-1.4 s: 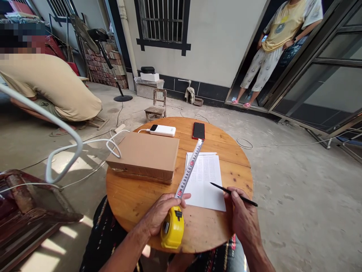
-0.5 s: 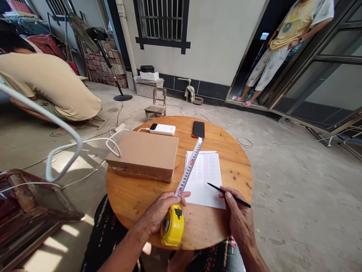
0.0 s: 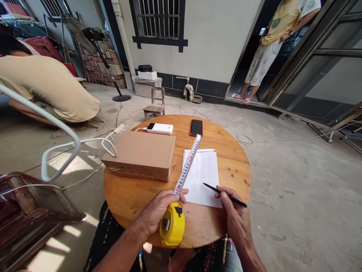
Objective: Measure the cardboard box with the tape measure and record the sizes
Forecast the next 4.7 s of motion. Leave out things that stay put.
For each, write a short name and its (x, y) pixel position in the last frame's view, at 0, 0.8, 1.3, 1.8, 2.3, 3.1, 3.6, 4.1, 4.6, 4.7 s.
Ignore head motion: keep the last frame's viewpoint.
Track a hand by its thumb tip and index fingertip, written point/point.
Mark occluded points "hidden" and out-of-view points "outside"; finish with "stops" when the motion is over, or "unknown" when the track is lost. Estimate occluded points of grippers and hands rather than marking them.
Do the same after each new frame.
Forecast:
yellow tape measure: (172, 225) (179, 214) (177, 212) stops
black pen: (225, 195) (217, 180) (214, 179) (213, 177) (214, 179) (212, 179) (211, 181) stops
left hand: (180, 197)/(184, 203) (185, 189)/(190, 194) (184, 187)/(188, 192) stops
right hand: (223, 194)/(219, 190) (208, 176)/(205, 178) (202, 174)/(202, 176) (202, 175)/(201, 180) (202, 175)/(201, 180) (201, 176)/(199, 179) (200, 177)/(198, 180) stops

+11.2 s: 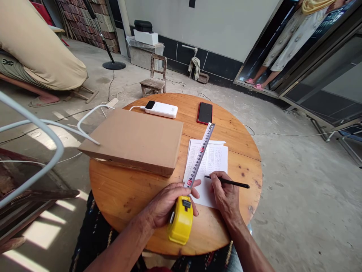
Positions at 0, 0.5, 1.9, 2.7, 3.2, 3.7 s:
yellow tape measure: (180, 220) (180, 220) (178, 223) outside (56, 265) hidden
black pen: (227, 181) (233, 182) (214, 181) stops
left hand: (190, 190)/(197, 197) (191, 190)/(198, 198) (191, 195)/(196, 202) (152, 218)/(161, 230) (73, 211)/(89, 212) unknown
right hand: (214, 175)/(211, 179) (218, 174)/(215, 177) (230, 181)/(219, 164) (234, 177)/(227, 165) (188, 183)/(190, 165) (156, 167)/(173, 134)

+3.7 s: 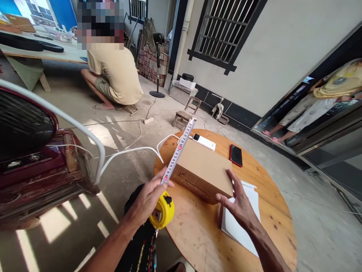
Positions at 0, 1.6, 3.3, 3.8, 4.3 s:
yellow tape measure: hidden (181, 259) (203, 263) (159, 258) hidden
brown cardboard box: (203, 171) (210, 172) (209, 172) (211, 173) (215, 180)
right hand: (218, 191)/(229, 169) (242, 160)/(233, 162) (248, 160)/(234, 164) (248, 163)/(234, 164) (254, 170)/(238, 168)

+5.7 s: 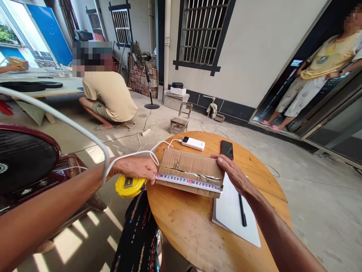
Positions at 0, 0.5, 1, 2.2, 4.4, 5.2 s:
yellow tape measure: (130, 184) (107, 248) (123, 260) (144, 257) (196, 269) (213, 225)
black pen: (242, 209) (242, 209) (242, 209) (242, 209) (245, 208) (297, 219)
brown cardboard box: (191, 172) (186, 176) (186, 183) (187, 181) (186, 154) (186, 154)
left hand: (154, 179)/(152, 189) (143, 218)/(144, 233) (146, 221)/(150, 236) (165, 219)/(166, 230) (205, 230)/(206, 242) (226, 209)/(228, 214)
right hand: (220, 158)/(211, 158) (218, 181)/(211, 170) (209, 208)/(207, 188) (209, 208)/(208, 189) (255, 216)/(239, 210) (295, 215)/(282, 210)

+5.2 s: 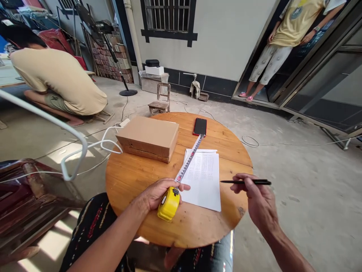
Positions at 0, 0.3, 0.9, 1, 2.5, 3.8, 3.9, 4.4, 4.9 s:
yellow tape measure: (169, 203) (168, 205) (170, 204) (170, 204) (183, 203) stops
black pen: (245, 182) (231, 189) (223, 179) (224, 180) (221, 187) (220, 185) stops
left hand: (184, 186)/(187, 190) (183, 188)/(189, 190) (183, 187)/(188, 190) (183, 186)/(187, 189) (198, 182)/(196, 187) (191, 183)/(193, 190) stops
right hand: (246, 178)/(238, 176) (243, 182)/(230, 185) (225, 178)/(219, 175) (226, 178)/(219, 174) (213, 183)/(211, 178) (207, 179)/(205, 182) stops

